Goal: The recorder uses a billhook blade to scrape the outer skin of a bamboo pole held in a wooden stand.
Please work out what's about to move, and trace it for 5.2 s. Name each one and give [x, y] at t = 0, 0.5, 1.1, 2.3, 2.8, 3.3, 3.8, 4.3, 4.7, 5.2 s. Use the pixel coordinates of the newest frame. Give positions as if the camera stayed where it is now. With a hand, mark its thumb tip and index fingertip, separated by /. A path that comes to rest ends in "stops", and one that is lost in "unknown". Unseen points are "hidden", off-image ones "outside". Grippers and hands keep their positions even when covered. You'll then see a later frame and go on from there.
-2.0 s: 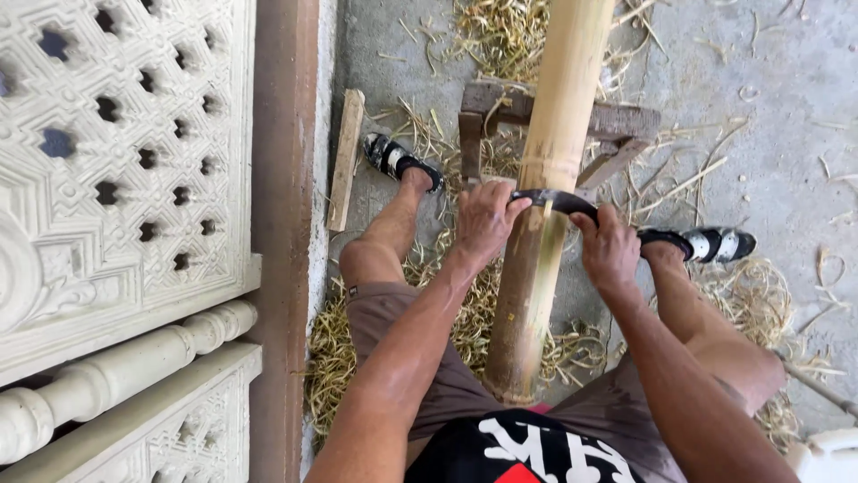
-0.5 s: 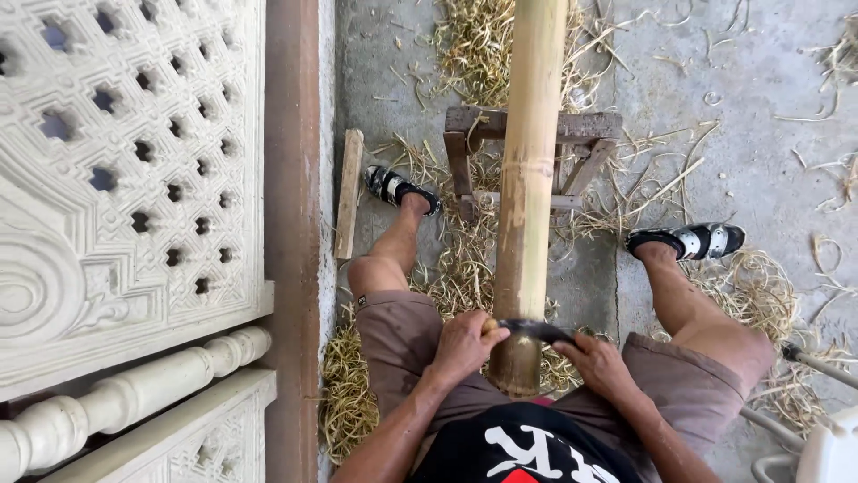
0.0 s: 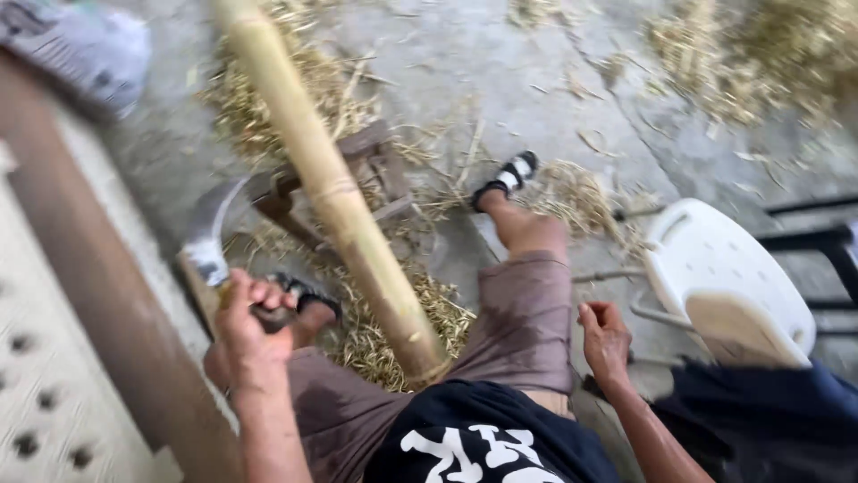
curved billhook with wooden handle: [205, 252] [262, 238] [226, 256] [232, 281] [211, 296] [246, 277] [240, 153] [119, 153] outside [250, 278]
navy cloth with yellow print: [757, 416] [757, 416] [679, 301] [411, 359] [404, 350] [396, 340] [296, 300] [318, 329] [284, 287] [333, 216]
left hand: [236, 275]/[245, 289] [293, 257]/[289, 272] [268, 273]/[265, 284] [250, 321]/[233, 327] [239, 340]/[216, 345] [270, 321]/[249, 321] [221, 198]/[207, 189] [167, 166]/[160, 174] [38, 47]/[43, 75] [288, 263]/[273, 258]
right hand: [587, 306]/[589, 307] outside/[812, 445] [698, 324]/[673, 320] [442, 349]/[423, 351] unknown

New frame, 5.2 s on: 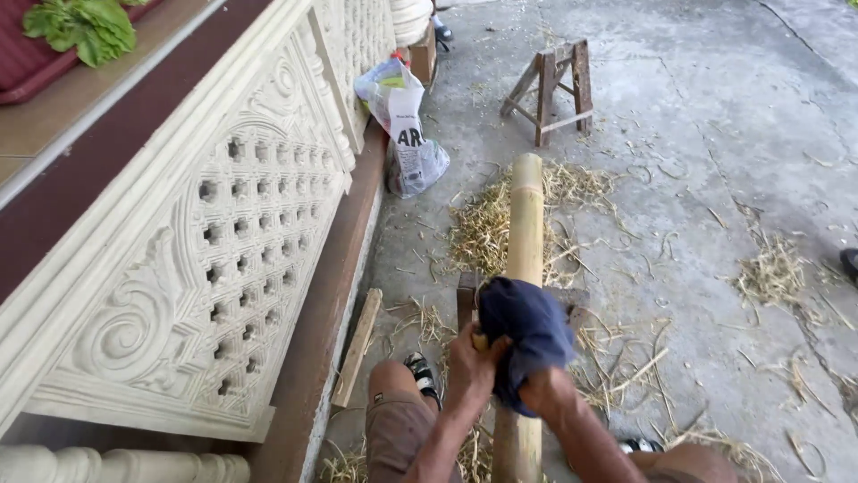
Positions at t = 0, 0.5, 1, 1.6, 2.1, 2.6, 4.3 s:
curved billhook with wooden handle: [477, 326] [553, 269] outside [734, 425] [559, 302] [527, 471] [556, 357]
navy cloth with yellow print: [526, 335] [546, 299] outside [618, 413] [593, 383] [668, 413] hidden
left hand: [509, 330]/[495, 325] [567, 313]/[556, 301] outside [675, 452]/[673, 436] [583, 350]/[552, 332] outside [523, 404]/[513, 386]
right hand: [512, 337]/[503, 329] [557, 292]/[549, 295] [529, 374]/[527, 371] [528, 390]/[529, 378] [617, 405]/[589, 387] [629, 413]/[612, 385] unknown

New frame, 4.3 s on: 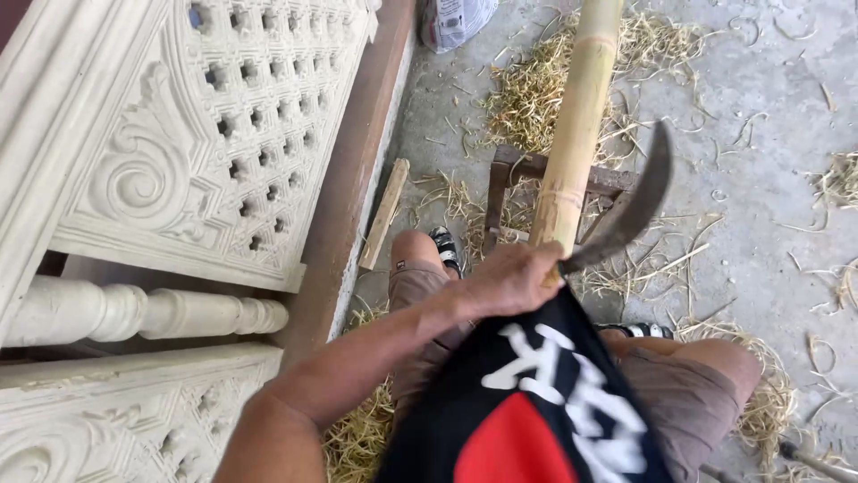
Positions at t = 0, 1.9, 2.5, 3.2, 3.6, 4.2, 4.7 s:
curved billhook with wooden handle: [610, 241] [672, 354] [630, 337] [570, 293] [494, 237] [439, 287] [500, 185]
thick bamboo pole: [563, 188] [563, 188] [563, 188] [563, 188] [563, 188] [551, 217] [551, 195]
left hand: [562, 286]/[554, 268] [620, 394]/[622, 362] [611, 384]/[594, 363] [552, 340]/[539, 322] [489, 278]/[472, 272] [451, 296]/[438, 305] [500, 208]/[489, 215]

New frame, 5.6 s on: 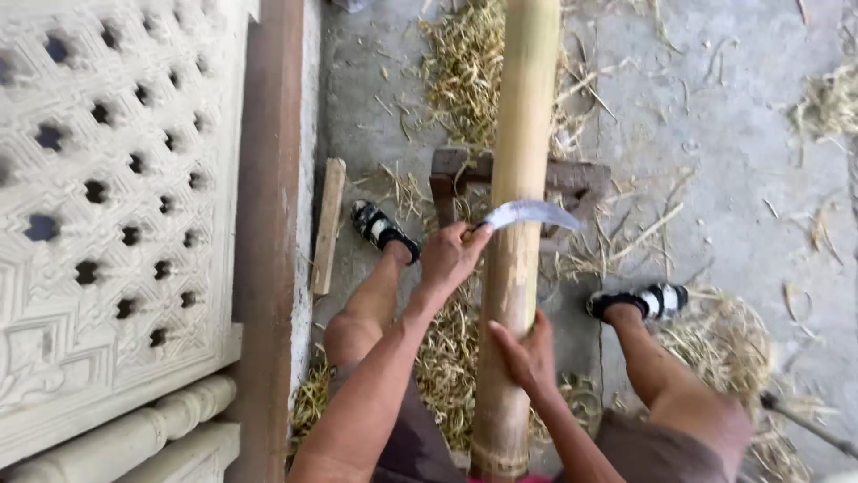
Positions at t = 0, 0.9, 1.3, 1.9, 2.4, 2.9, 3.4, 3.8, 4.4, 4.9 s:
curved billhook with wooden handle: [509, 213] [519, 175] [517, 190] [507, 341] [533, 153] [526, 276] [514, 280] [531, 141] [521, 253] [509, 308]
left hand: [487, 226]/[472, 245] [505, 179]/[484, 189] [503, 202]/[484, 214] [496, 335]/[470, 338] [521, 161]/[496, 172] [512, 285]/[487, 294] [501, 287]/[481, 298] [519, 151]/[487, 160] [509, 267]/[482, 276] [497, 318]/[483, 320]
right hand: [505, 313]/[544, 303] [545, 186]/[565, 194] [544, 203]/[563, 213] [535, 356]/[549, 362] [558, 166]/[568, 171] [549, 289]/[569, 299] [542, 294]/[550, 301] [554, 158]/[568, 165] [550, 268]/[564, 278] [547, 321]/[554, 328]

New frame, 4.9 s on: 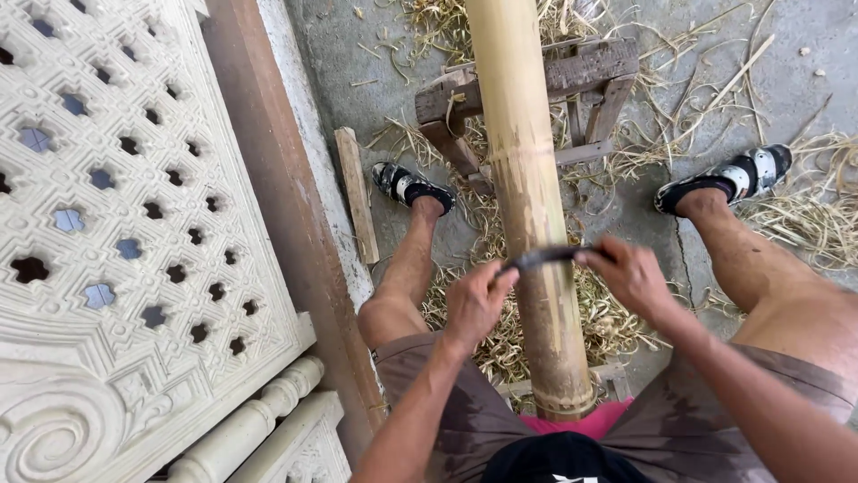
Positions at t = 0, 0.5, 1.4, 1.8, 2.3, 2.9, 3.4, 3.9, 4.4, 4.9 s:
curved billhook with wooden handle: [534, 258] [513, 75] [531, 254] [533, 275] [511, 109] [530, 236] [534, 272] [524, 171] [547, 312] [528, 224]
left hand: [515, 274]/[504, 277] [498, 94]/[473, 118] [519, 270]/[492, 288] [521, 283]/[494, 300] [497, 128]/[470, 146] [522, 257]/[497, 275] [523, 288]/[499, 306] [514, 190]/[487, 209] [538, 330]/[512, 344] [515, 249]/[491, 267]
right hand: [583, 261]/[596, 266] [546, 77]/[565, 80] [574, 256]/[587, 266] [578, 277]/[588, 283] [550, 108]/[559, 103] [572, 239]/[589, 243] [581, 284]/[590, 284] [560, 174]/[575, 174] [585, 316]/[601, 322] [568, 228]/[586, 223]

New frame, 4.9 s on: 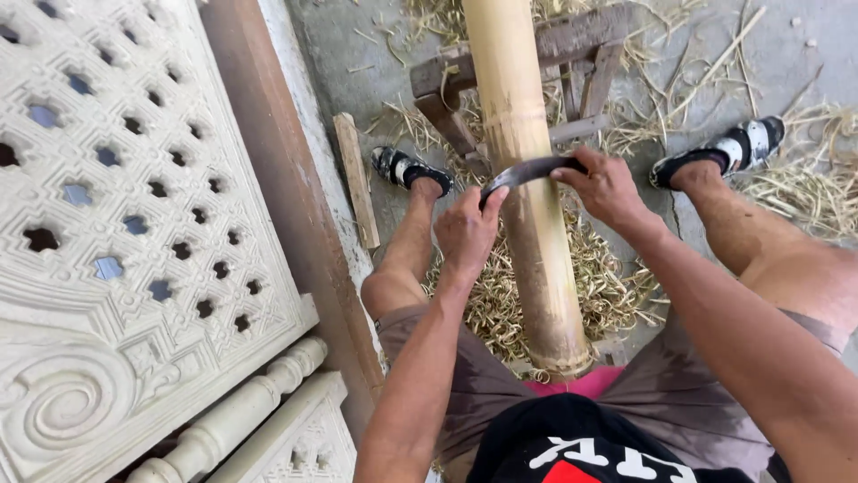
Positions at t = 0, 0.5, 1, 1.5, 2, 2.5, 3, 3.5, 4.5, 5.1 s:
curved billhook with wooden handle: [517, 173] [547, 301] [529, 223] [529, 223] [542, 291] [499, 84] [503, 87] [532, 212] [502, 83] [532, 219]
left hand: [505, 196]/[484, 217] [537, 310]/[511, 324] [517, 238]/[493, 253] [518, 246]/[495, 265] [527, 300]/[506, 305] [487, 100]/[470, 124] [492, 100]/[475, 122] [519, 225]/[497, 240] [488, 95]/[472, 116] [517, 232]/[496, 246]
right hand: [556, 175]/[573, 171] [586, 306]/[603, 309] [570, 225]/[593, 229] [577, 233]/[594, 238] [587, 303]/[603, 307] [541, 79]/[556, 83] [541, 82]/[565, 85] [576, 215]/[597, 225] [543, 74]/[565, 79] [577, 220]/[597, 231]

